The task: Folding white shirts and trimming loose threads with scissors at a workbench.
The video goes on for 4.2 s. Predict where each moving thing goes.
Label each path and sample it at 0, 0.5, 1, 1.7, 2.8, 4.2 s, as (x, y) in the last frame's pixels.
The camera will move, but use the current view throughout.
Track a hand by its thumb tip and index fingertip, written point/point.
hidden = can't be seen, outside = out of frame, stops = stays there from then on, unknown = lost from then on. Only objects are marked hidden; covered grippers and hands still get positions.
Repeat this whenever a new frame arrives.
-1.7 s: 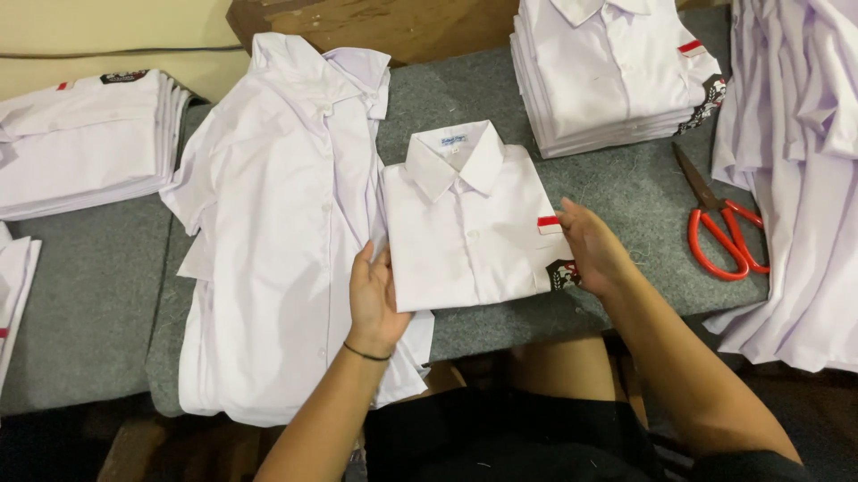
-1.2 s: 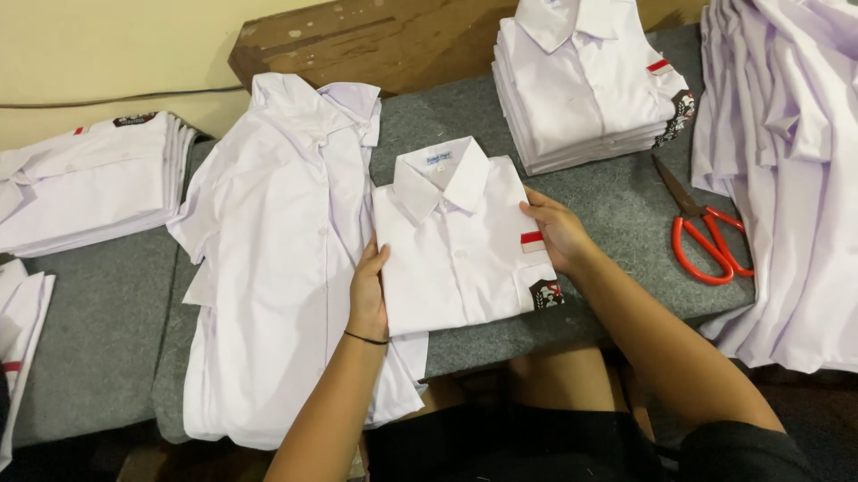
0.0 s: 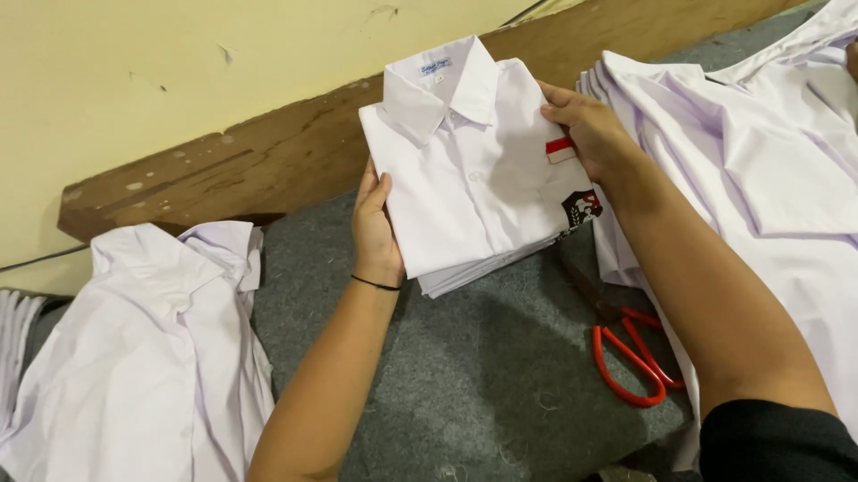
folded white shirt with red and black patches: (472, 167) (469, 168) (453, 170) stops
loose white shirt with blue collar label: (147, 388) (147, 388) (147, 388) (147, 388) (205, 406) (211, 409)
left hand: (389, 174)/(377, 147) (394, 189)/(380, 165) (429, 150)/(393, 108) (453, 154)/(418, 127) (218, 370)/(219, 344) (74, 472)/(84, 475)
right hand: (544, 111)/(522, 84) (530, 131)/(513, 109) (470, 114)/(482, 74) (456, 145)/(469, 110) (290, 345)/(291, 338) (204, 257)/(193, 255)

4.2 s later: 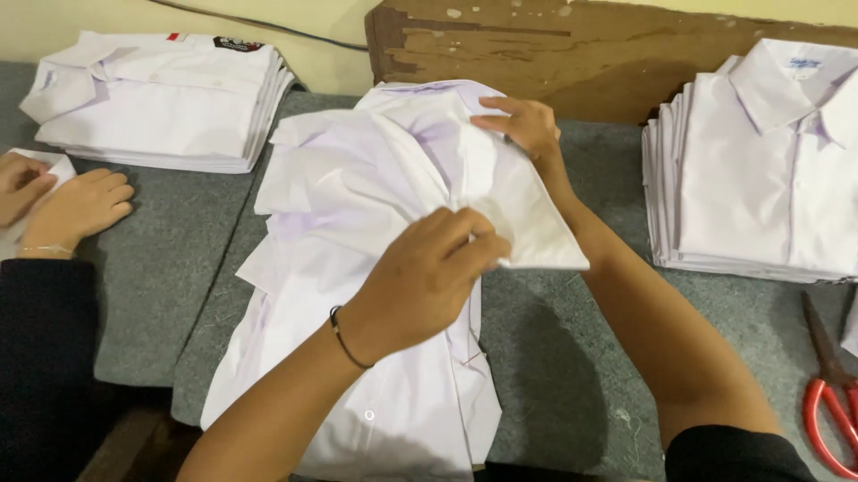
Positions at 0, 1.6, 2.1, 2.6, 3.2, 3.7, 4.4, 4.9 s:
loose white shirt with blue collar label: (382, 254) outside outside (540, 435) (548, 439) (572, 455) (565, 430) (577, 433)
right hand: (487, 123)/(475, 115) outside outside (685, 283)/(682, 279) (656, 317)/(643, 306) (700, 376)/(670, 320) (752, 398)/(736, 395) (742, 346)/(752, 328)

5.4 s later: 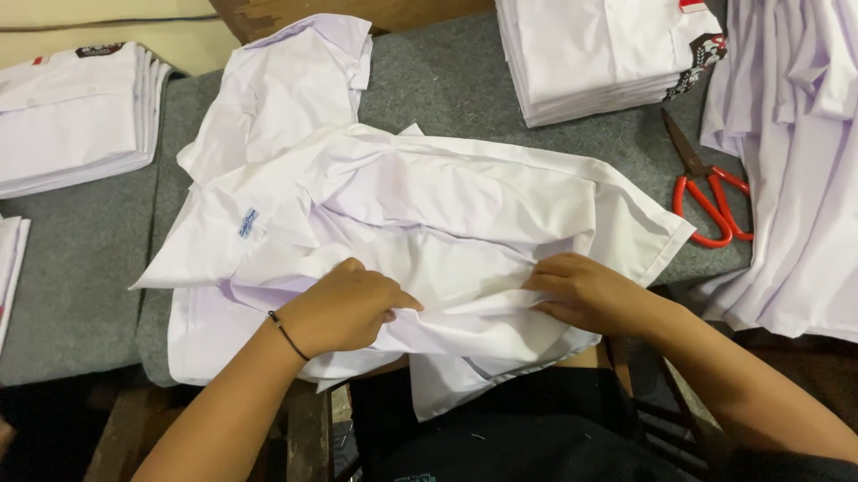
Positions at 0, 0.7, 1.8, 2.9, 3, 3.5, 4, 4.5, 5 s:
loose white shirt with blue collar label: (436, 268) (443, 285) (414, 277) (429, 279) stops
left hand: (388, 317)/(408, 318) (421, 288)/(418, 269) (406, 250)/(405, 242) (409, 237)/(405, 234) (408, 233)/(402, 234) (385, 221)/(386, 231) (399, 204)/(395, 185) (408, 196)/(403, 197) (399, 193)/(394, 190)
right hand: (536, 309)/(527, 289) (527, 283)/(523, 259) (524, 280)/(532, 274) stops

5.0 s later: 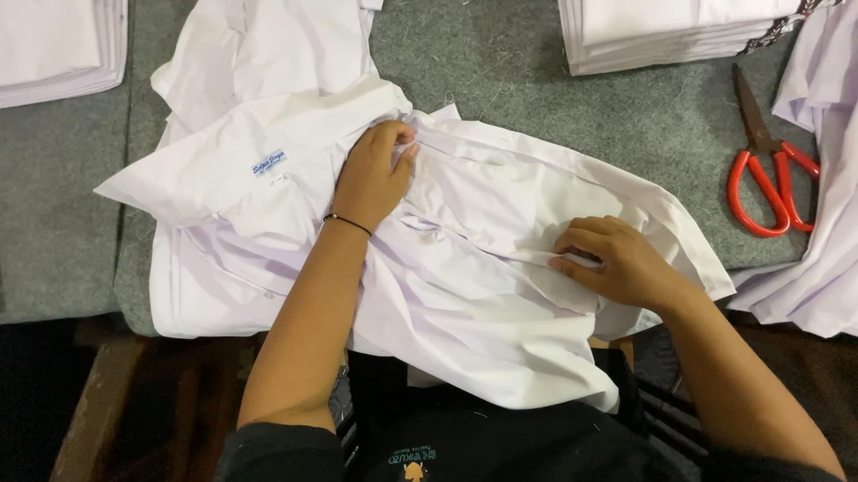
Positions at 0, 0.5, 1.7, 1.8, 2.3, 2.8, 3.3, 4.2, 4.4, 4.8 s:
loose white shirt with blue collar label: (442, 249) (439, 246) (425, 248) stops
red-handled scissors: (764, 149) (764, 149) (526, 162) (520, 161) (493, 154) (490, 153) (492, 154) (496, 153) (494, 154) (488, 153)
left hand: (414, 147)/(409, 144) (402, 153)/(409, 154) (394, 155)/(399, 157) (393, 154)/(399, 156) (388, 156)/(400, 155) (381, 162)/(396, 155) (385, 148)/(392, 147) (391, 152)/(397, 155) (384, 159)/(396, 155) (382, 160)/(394, 153)
right hand: (555, 263)/(560, 255) (752, 186)/(790, 167) (550, 200)/(553, 141) (544, 196)/(546, 141) (511, 179)/(519, 142) (507, 178)/(518, 147) (507, 183)/(519, 144) (519, 185)/(521, 137) (510, 185)/(521, 139) (503, 181)/(511, 140)

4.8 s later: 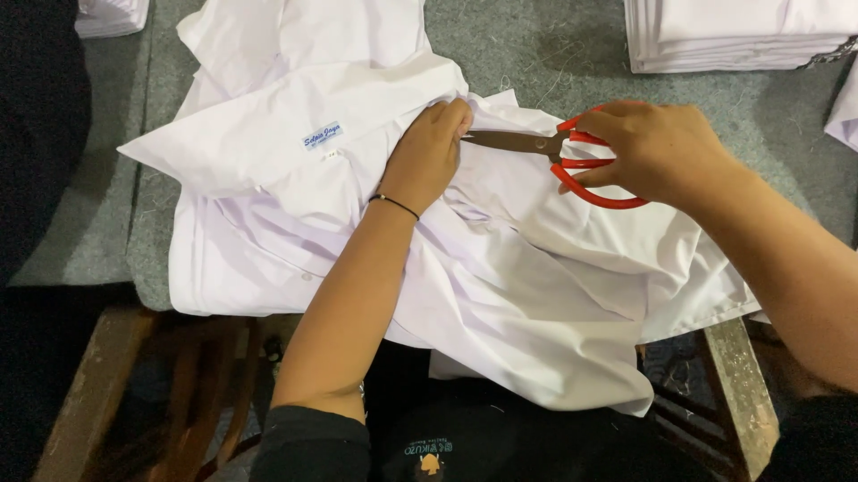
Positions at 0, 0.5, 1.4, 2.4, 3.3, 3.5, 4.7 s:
loose white shirt with blue collar label: (473, 238) (473, 237) (478, 236) (484, 229) (531, 273) (523, 274) (497, 255)
red-handled scissors: (555, 146) (553, 146) (681, 145) (790, 174) stops
left hand: (439, 143)/(456, 137) (441, 138)/(457, 135) (459, 133)/(461, 137) (481, 134)/(475, 135) (679, 187)/(654, 189) (648, 173)/(622, 181) (729, 240)/(742, 223)
right hand: (568, 176)/(577, 134) (566, 173)/(583, 142) (684, 179)/(716, 160) (756, 215)/(761, 203) (782, 271)/(775, 252) (797, 286)/(787, 272) (724, 216)/(739, 181)

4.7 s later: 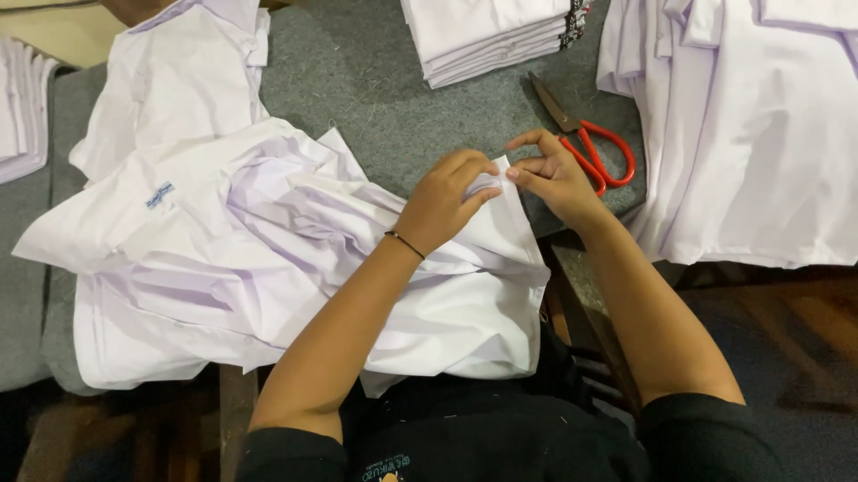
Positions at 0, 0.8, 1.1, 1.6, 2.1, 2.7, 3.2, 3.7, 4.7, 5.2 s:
loose white shirt with blue collar label: (322, 254) (308, 255) (309, 254) (306, 256) (307, 255) (309, 253) (309, 252) (336, 262) (349, 241) (311, 274)
left hand: (497, 190)/(498, 173) (476, 193)/(476, 188) (469, 182)/(471, 182) (447, 168)/(448, 175) (409, 153)/(423, 171) (499, 251)/(507, 231) (498, 264)/(494, 258) (252, 175)/(253, 155) (119, 207)/(104, 200) (63, 204)/(102, 188)
right hand: (509, 174)/(510, 143) (493, 188)/(489, 158) (495, 183)/(490, 154) (500, 181)/(494, 157) (501, 182)/(494, 162) (508, 174)/(500, 165) (504, 170)/(502, 142) (496, 193)/(497, 139) (678, 89)/(683, 60) (351, 168)/(322, 80)

